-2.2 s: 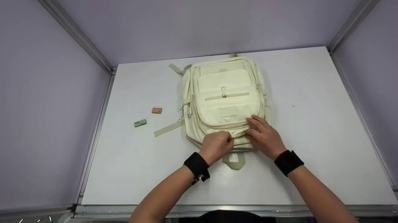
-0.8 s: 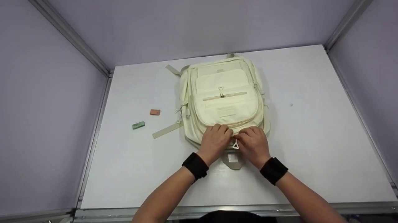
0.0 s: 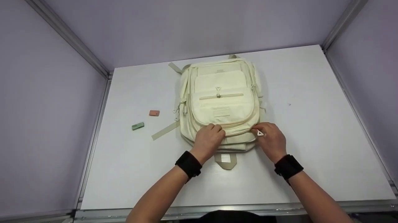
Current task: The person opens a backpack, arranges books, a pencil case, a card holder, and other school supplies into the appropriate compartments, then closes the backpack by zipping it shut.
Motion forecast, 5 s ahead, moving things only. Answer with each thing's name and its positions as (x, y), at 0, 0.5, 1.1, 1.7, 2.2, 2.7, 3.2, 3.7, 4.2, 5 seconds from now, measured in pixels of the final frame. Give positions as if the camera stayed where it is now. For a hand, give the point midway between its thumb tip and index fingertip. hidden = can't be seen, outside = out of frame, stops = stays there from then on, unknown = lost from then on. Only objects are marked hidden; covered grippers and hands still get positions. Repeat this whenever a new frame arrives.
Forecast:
left hand: (222, 133) (243, 130) (247, 128) (245, 128) (255, 122) (257, 115) (256, 113) (254, 115) stops
right hand: (252, 129) (253, 129) (254, 130) (262, 114) (262, 113) (263, 115) (263, 110) (262, 98) (260, 90) (258, 85)

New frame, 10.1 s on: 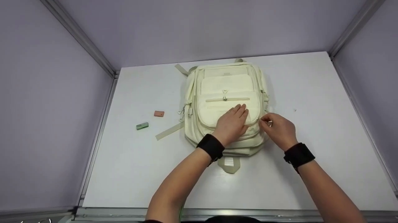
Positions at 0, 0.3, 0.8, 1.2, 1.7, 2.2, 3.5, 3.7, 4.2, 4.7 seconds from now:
left hand: (247, 117) (239, 121) (237, 121) (238, 121) (234, 122) (220, 124) (215, 125) (210, 125) stops
right hand: (260, 120) (261, 119) (259, 125) (249, 130) (246, 130) (246, 131) (228, 131) (228, 131) (219, 132) (212, 130)

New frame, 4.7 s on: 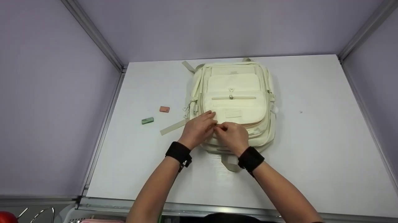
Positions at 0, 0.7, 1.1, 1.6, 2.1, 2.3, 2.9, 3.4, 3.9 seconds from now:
left hand: (217, 123) (211, 124) (212, 126) (205, 121) (207, 122) (206, 122) (203, 116) (201, 109) (202, 108)

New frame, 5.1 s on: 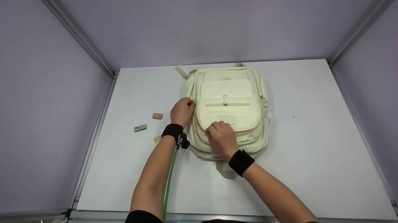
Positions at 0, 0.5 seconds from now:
left hand: (196, 102) (211, 125)

